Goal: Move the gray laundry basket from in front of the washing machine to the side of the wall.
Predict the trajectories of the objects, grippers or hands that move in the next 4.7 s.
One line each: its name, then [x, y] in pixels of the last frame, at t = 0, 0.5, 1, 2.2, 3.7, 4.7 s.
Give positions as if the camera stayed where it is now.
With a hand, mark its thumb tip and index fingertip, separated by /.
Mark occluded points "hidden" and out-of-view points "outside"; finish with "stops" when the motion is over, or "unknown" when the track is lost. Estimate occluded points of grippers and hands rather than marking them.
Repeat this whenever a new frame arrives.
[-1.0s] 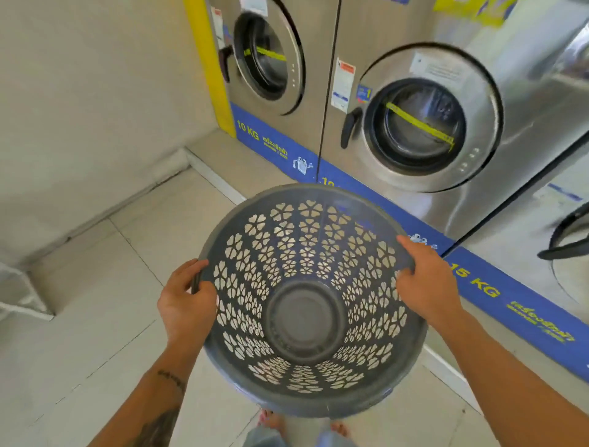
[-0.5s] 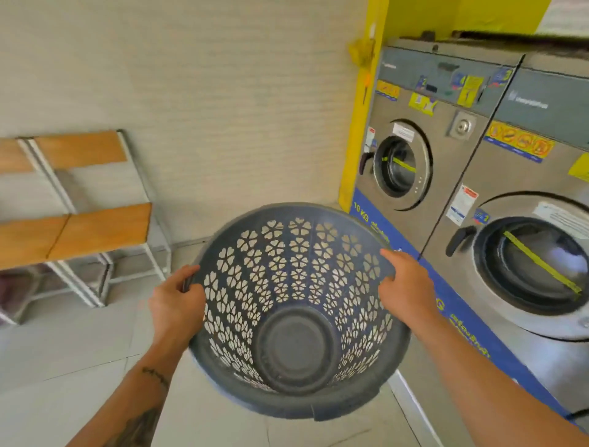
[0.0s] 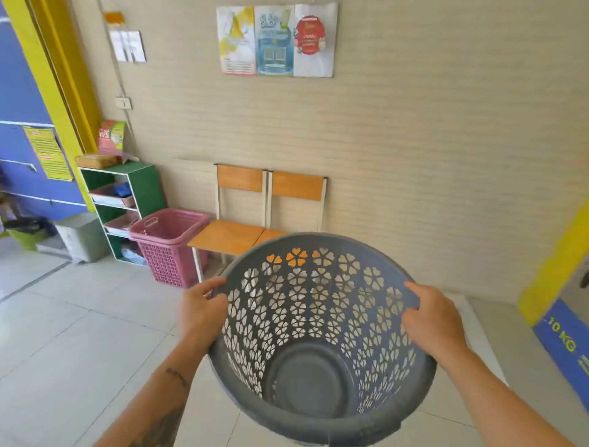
gray round laundry basket: [315, 339] [183, 283] [163, 224] [151, 170] [163, 210] [158, 195]
left hand: [213, 300]/[222, 278] [88, 262]/[99, 243] [83, 213]/[85, 202] [110, 159]/[111, 153] [147, 206]/[150, 204] [154, 189]/[160, 189]
right hand: [403, 308]/[396, 278] [266, 252]/[264, 232] [216, 200]/[213, 189] [190, 165]/[190, 159] [185, 213]/[195, 213] [181, 194]/[188, 193]

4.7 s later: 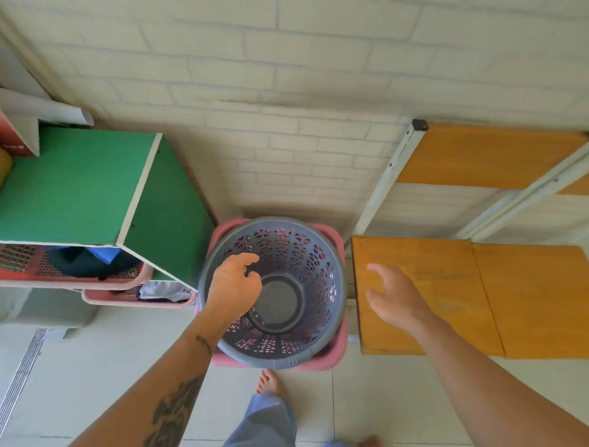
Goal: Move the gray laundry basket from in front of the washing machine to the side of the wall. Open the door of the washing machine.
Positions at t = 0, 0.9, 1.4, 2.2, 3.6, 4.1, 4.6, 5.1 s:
left hand: [249, 273]/[256, 254] outside outside unknown
right hand: [370, 290]/[366, 262] outside unknown

